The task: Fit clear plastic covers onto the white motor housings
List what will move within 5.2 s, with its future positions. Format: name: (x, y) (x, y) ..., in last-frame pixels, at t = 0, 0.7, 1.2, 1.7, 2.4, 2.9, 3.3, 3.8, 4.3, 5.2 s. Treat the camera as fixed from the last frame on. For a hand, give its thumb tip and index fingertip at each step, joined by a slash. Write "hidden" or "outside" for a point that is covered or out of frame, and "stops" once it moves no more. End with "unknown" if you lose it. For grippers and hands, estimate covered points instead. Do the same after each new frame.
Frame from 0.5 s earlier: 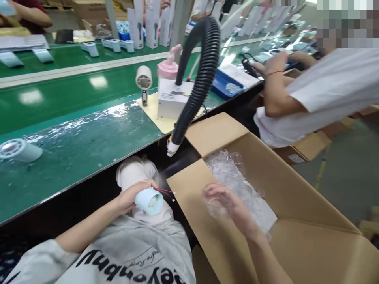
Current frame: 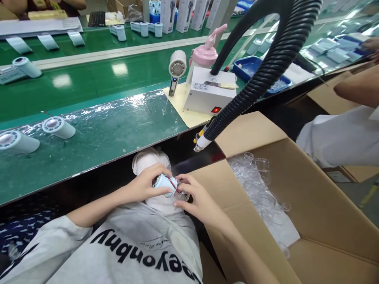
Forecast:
pale blue-white motor housing: (165, 185) (169, 191) (169, 197) (170, 199) (171, 201) (175, 190) (188, 158) (187, 167) (181, 190) (177, 191)
clear plastic cover: (182, 192) (181, 195) (183, 198) (184, 202) (184, 204) (187, 193) (194, 164) (195, 173) (194, 196) (189, 196)
left hand: (173, 191)/(174, 180) (170, 207)/(178, 178) (163, 216)/(178, 183) (163, 217)/(179, 185) (163, 218)/(180, 188) (169, 207)/(179, 169) (183, 168)/(192, 149) (179, 181)/(188, 158) (180, 205)/(186, 176) (171, 207)/(181, 167)
right hand: (174, 200)/(175, 198) (176, 206)/(175, 191) (179, 205)/(178, 189) (184, 194)/(180, 191) (182, 182)/(170, 204) (184, 195)/(180, 179) (195, 163)/(192, 157) (196, 168)/(190, 168) (185, 210)/(191, 181) (182, 208)/(190, 186)

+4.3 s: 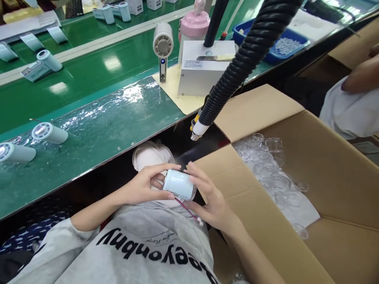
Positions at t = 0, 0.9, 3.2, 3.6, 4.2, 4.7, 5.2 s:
pale blue-white motor housing: (178, 185) (175, 186) (50, 95) (67, 87) stops
pale blue-white motor housing: (50, 133) (50, 133) (50, 133) (105, 151) (141, 176) (146, 180) (146, 184)
clear plastic cover: hidden hidden hidden (187, 173) (166, 177) (163, 179) (166, 183)
left hand: (177, 201)/(184, 168) (170, 203)/(177, 160) (61, 99)/(52, 94) (103, 138)/(114, 146) (153, 178)/(154, 168) (155, 195)/(163, 166) (151, 203)/(160, 166)

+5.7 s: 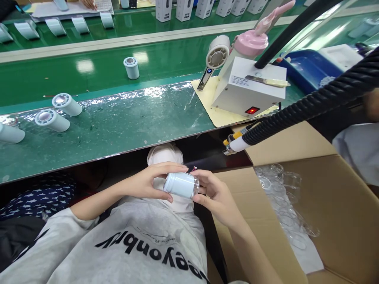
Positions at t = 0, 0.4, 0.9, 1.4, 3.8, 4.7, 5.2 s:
pale blue-white motor housing: (180, 185) (181, 186) (180, 189) (180, 186) (123, 57) (133, 62) (133, 62)
pale blue-white motor housing: (67, 104) (67, 104) (67, 104) (67, 104) hidden hidden (177, 173)
clear plastic cover: hidden hidden hidden hidden hidden (185, 177) (194, 180)
left hand: (173, 204)/(190, 170) (172, 205)/(191, 171) (172, 207)/(192, 177) (177, 200)/(186, 171) (135, 55)/(127, 50) unknown
right hand: (190, 196)/(189, 175) (197, 183)/(190, 180) (199, 173)/(179, 185) (186, 211)/(192, 175) unknown

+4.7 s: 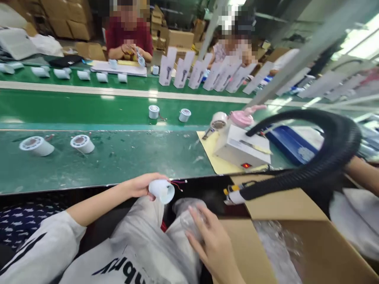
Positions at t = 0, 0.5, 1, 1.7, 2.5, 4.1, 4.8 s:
pale blue-white motor housing: hidden (185, 213) (187, 217) (186, 225) (187, 225) (236, 224) (205, 198)
clear plastic cover: (191, 219) (198, 224) (198, 226) (201, 232) (199, 235) hidden hidden
right hand: (194, 230)/(191, 210) (194, 223)/(194, 232) (192, 234)/(191, 222) (196, 241)/(194, 218) (203, 218)/(192, 221) unknown

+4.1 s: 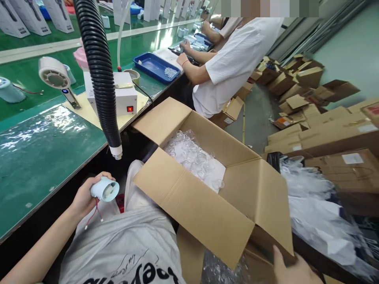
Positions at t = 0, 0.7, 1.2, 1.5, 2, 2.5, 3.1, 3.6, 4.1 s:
pale blue-white motor housing: (105, 189) (57, 201) (90, 216) (93, 206) (102, 207) (104, 212) (103, 213) (104, 214) (105, 216)
clear plastic cover: hidden hidden (124, 183) (118, 197) (118, 200) (122, 206) (120, 204) (123, 207) (124, 208)
left hand: (104, 179)/(110, 179) (72, 188)/(81, 182) (106, 201)/(107, 202) (110, 211)/(109, 190) (111, 220)/(116, 189) (107, 231)/(113, 191) (105, 234)/(110, 194) (104, 238)/(108, 195) (103, 238)/(107, 200)
right hand: (270, 239)/(287, 257) (180, 154)/(186, 158) (129, 195)/(110, 190) (111, 203)/(116, 206) (116, 194)/(120, 202) (118, 217)/(114, 202) (114, 207)/(115, 197) (112, 195)/(119, 200) (112, 192)/(114, 216)

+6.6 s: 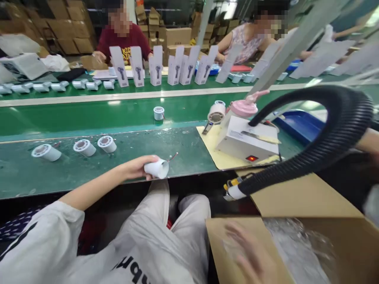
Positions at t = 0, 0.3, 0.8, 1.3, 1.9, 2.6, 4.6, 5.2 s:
pale blue-white motor housing: (156, 168) (180, 219) (185, 216) (187, 219) (190, 226) (189, 230) hidden (155, 113)
clear plastic cover: (235, 245) (203, 211) (204, 228) (201, 230) (205, 235) (204, 240) hidden hidden
left hand: (162, 160)/(160, 168) (190, 219)/(191, 217) (190, 238)/(197, 213) (188, 234)/(197, 210) (183, 245)/(203, 215) (180, 249)/(202, 218) unknown
right hand: (218, 242)/(215, 219) (201, 222)/(192, 209) (198, 225)/(195, 231) (195, 236)/(194, 219) (197, 242)/(200, 220) (206, 226)/(197, 226) (316, 279)/(326, 282) unknown

